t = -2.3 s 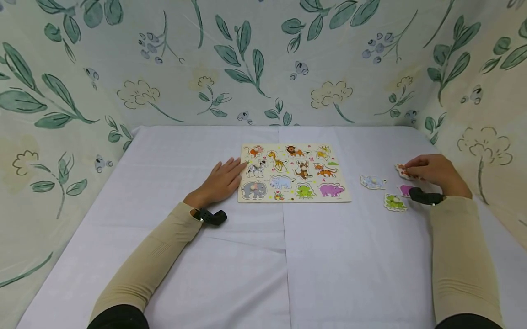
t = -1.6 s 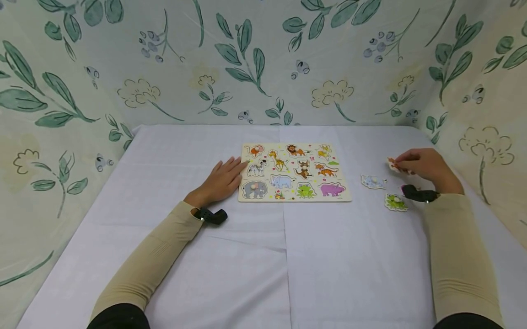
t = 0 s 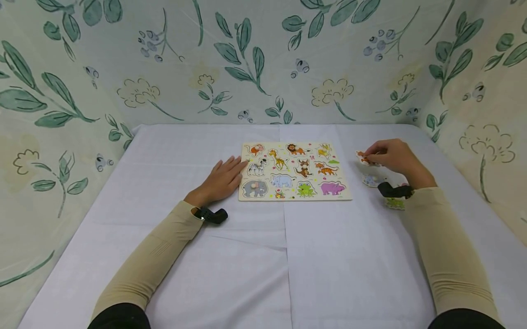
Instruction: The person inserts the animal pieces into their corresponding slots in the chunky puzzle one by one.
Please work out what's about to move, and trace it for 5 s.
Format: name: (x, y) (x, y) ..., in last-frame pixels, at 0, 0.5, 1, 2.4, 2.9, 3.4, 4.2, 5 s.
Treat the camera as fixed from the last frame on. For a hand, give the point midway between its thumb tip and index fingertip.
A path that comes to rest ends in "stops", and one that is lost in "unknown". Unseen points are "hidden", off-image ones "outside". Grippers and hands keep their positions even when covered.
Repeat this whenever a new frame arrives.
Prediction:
orange tiger puzzle piece: (367, 159) (358, 161) (352, 161) (332, 167) (326, 167) stops
right hand: (372, 157) (363, 158) (356, 159) (337, 165) (330, 163) (329, 165) stops

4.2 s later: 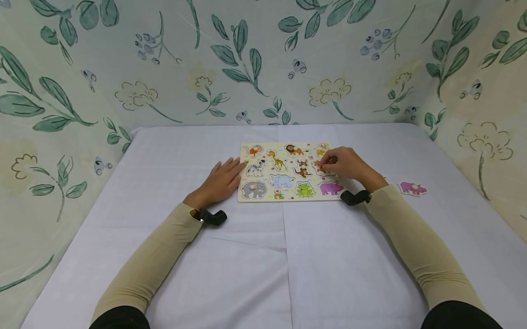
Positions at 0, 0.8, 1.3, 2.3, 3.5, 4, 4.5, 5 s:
right hand: (326, 167) (327, 167) (327, 168) (327, 168) (329, 166) (333, 161) (343, 160) (351, 161)

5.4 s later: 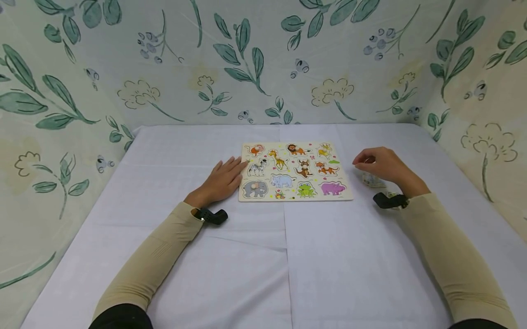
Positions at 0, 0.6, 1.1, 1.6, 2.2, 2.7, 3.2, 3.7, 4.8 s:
right hand: (360, 165) (369, 169) (373, 172) (376, 174) (376, 177) (376, 179) (377, 180) (377, 178) (371, 175)

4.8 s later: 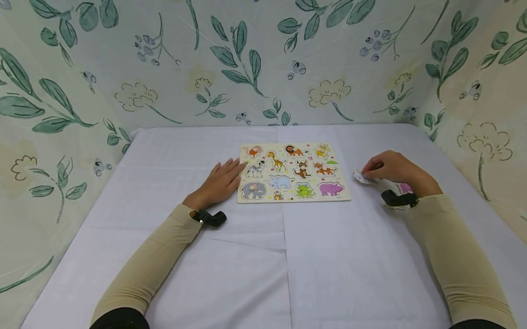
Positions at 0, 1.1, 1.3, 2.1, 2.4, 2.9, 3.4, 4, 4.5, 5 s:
light blue rhino puzzle piece: (365, 177) (353, 170) (348, 169) (333, 164) (323, 162) (311, 158) (298, 159) (291, 164) (288, 167) (284, 171)
right hand: (368, 175) (357, 169) (353, 167) (336, 161) (325, 160) (312, 158) (300, 158) (293, 163) (290, 167) (287, 170)

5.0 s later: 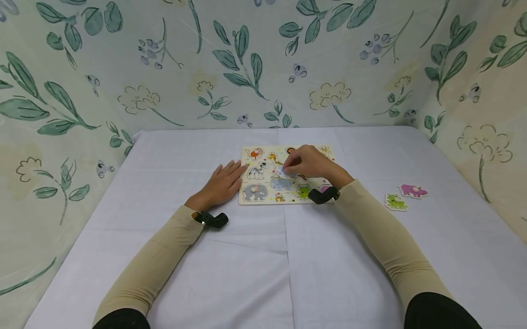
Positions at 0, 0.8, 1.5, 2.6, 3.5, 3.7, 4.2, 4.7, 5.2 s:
light blue rhino puzzle piece: (286, 173) (283, 177) (283, 180) stops
right hand: (288, 171) (285, 176) (284, 179) (282, 181) stops

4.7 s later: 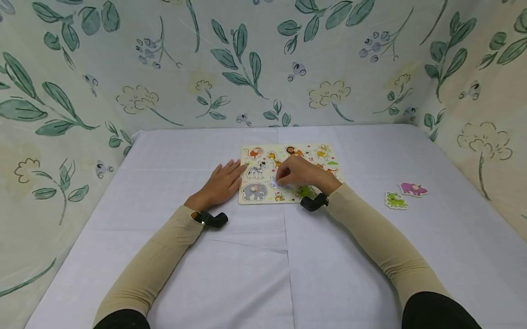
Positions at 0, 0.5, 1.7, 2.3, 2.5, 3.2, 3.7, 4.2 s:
right hand: (281, 183) (281, 183) (283, 175) (291, 171) (295, 171) (315, 169) (327, 168) (339, 165)

